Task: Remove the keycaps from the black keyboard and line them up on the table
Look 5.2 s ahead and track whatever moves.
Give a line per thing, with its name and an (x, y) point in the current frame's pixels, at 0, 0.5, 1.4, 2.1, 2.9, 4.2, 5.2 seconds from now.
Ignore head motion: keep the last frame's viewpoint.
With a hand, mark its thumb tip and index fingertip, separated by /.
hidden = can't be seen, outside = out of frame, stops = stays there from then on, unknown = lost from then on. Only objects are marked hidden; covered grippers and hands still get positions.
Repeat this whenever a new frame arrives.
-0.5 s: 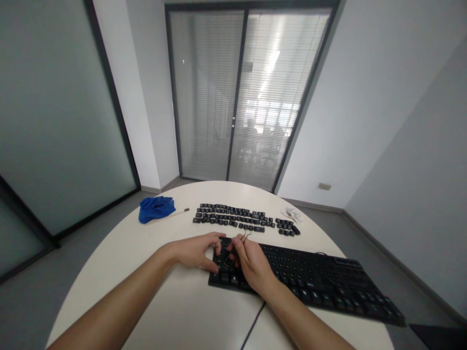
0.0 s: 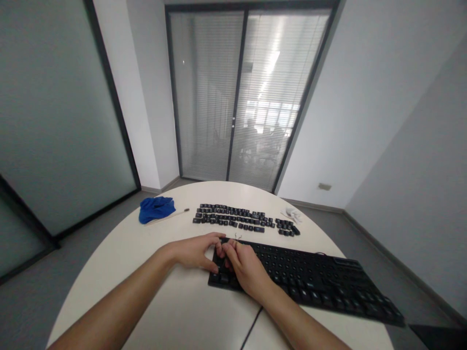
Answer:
wire keycap puller: (232, 249) (237, 244) (239, 245) (247, 244) (244, 248) (236, 255) (238, 251)
black keycap: hidden (226, 261) (224, 258) (197, 228) stops
left hand: (215, 275)/(220, 258) (220, 275)/(226, 265) (223, 269)/(227, 267) (194, 229)/(197, 228) (204, 228)/(204, 225) (224, 271)/(228, 256) (225, 272)/(230, 258)
right hand: (225, 242)/(222, 257) (234, 230)/(230, 245) (242, 225)/(236, 240) (250, 223)/(241, 239) (242, 234)/(238, 250) (229, 253)/(229, 266) (231, 247)/(231, 263)

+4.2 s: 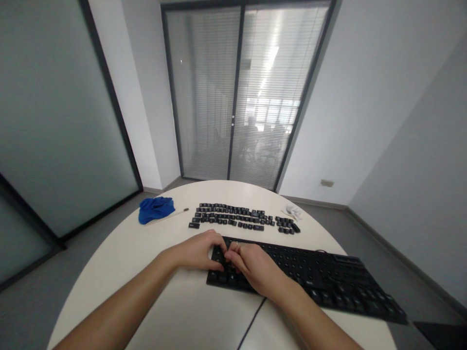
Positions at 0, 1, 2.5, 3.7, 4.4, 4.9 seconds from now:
wire keycap puller: (232, 254) (234, 250) (237, 250) (242, 239) stops
black keycap: hidden hidden (230, 265) (231, 249) stops
left hand: (221, 270)/(226, 255) (222, 271)/(227, 257) (224, 272)/(229, 261) (235, 260)/(237, 244) (233, 253)/(241, 251) (235, 258)/(240, 256)
right hand: (225, 253)/(226, 265) (227, 246)/(228, 262) (236, 235)/(232, 249) (246, 225)/(239, 234) stops

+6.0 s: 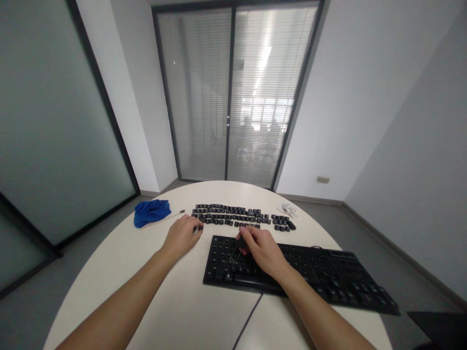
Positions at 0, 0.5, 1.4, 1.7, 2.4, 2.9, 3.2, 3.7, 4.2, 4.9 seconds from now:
wire keycap puller: (241, 244) (243, 245) (237, 250) (233, 252) (241, 246) (242, 246) (242, 246) (242, 246) (243, 242) (240, 234)
black keycap: hidden hidden hidden hidden (237, 267) (237, 267) (236, 265) (236, 265) (235, 253) (224, 234)
left hand: (201, 230)/(203, 229) (198, 229)/(201, 225) (227, 287)/(238, 250) (227, 288)/(238, 247) (236, 275)/(237, 263) (234, 271)/(235, 259) (236, 270)/(237, 267) (238, 268)/(239, 266) (237, 254)/(236, 256) (225, 229)/(225, 231)
right hand: (240, 228)/(237, 241) (241, 229)/(239, 244) (232, 241)/(233, 254) (225, 251)/(229, 262) (238, 231)/(238, 243) (238, 230)/(239, 242) (239, 229)/(240, 242) (239, 228)/(240, 241) (241, 226)/(243, 238) (240, 227)/(244, 233)

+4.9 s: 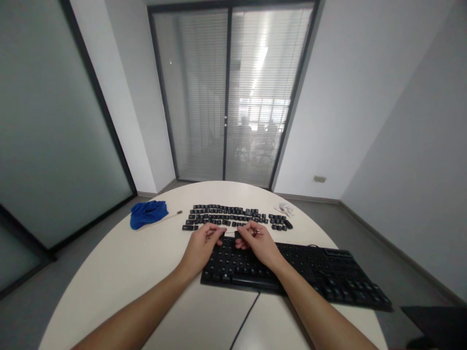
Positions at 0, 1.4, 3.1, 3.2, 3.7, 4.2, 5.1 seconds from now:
wire keycap puller: (238, 234) (242, 240) (235, 250) (234, 250) (239, 248) (242, 249) (244, 247)
black keycap: (221, 234) (204, 229) (200, 228) stops
left hand: (223, 229)/(223, 231) (206, 232)/(211, 228) unknown
right hand: (238, 227)/(242, 233) (240, 226)/(243, 240) (231, 244)/(237, 253) (231, 244)/(236, 253) (228, 247)/(232, 255) (236, 234)/(238, 252) (240, 225)/(240, 245)

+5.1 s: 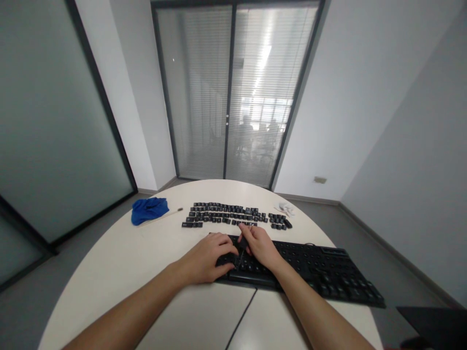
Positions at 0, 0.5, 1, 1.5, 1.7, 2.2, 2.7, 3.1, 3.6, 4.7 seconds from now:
wire keycap puller: (243, 244) (243, 243) (241, 240) (241, 235) (242, 235) (243, 235) (246, 233) (248, 232) (247, 240) (247, 243)
black keycap: (239, 264) (238, 261) (234, 251) (232, 241) (232, 242) (232, 242) (229, 238) (228, 238) (226, 243) (205, 226)
left hand: (233, 267)/(238, 258) (236, 260)/(238, 261) (233, 250)/(237, 253) (235, 246)/(237, 239) (236, 244)/(238, 247) (233, 245)/(237, 241) (234, 242)/(235, 242) (232, 237)/(237, 237) (227, 245)/(234, 244) (209, 227)/(212, 225)
right hand: (240, 223)/(239, 242) (240, 223)/(239, 241) (236, 227)/(240, 235) (237, 227)/(241, 231) (237, 230)/(241, 235) (240, 226)/(243, 232) (235, 233)/(239, 238) (236, 231)/(238, 236) (243, 222)/(243, 236) (241, 227)/(246, 243)

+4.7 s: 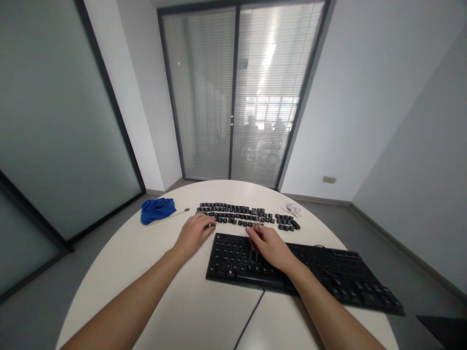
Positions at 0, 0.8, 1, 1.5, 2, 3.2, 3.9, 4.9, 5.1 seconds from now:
black keycap: hidden hidden hidden hidden hidden (248, 270) (247, 266) (244, 257) (243, 252)
left hand: (215, 228)/(218, 226) (213, 229)/(214, 226) (212, 229)/(215, 224) (223, 233)/(227, 225) (244, 286)/(253, 254) (244, 279)/(248, 268) (244, 273)/(248, 251) (243, 257)/(248, 257) (242, 253)/(245, 253)
right hand: (247, 228)/(252, 244) (246, 231)/(248, 247) (244, 234)/(247, 248) (240, 244)/(246, 256) (242, 245)/(246, 256) (243, 243)/(247, 253) (246, 231)/(249, 243) (248, 226)/(251, 240) (250, 222)/(250, 235)

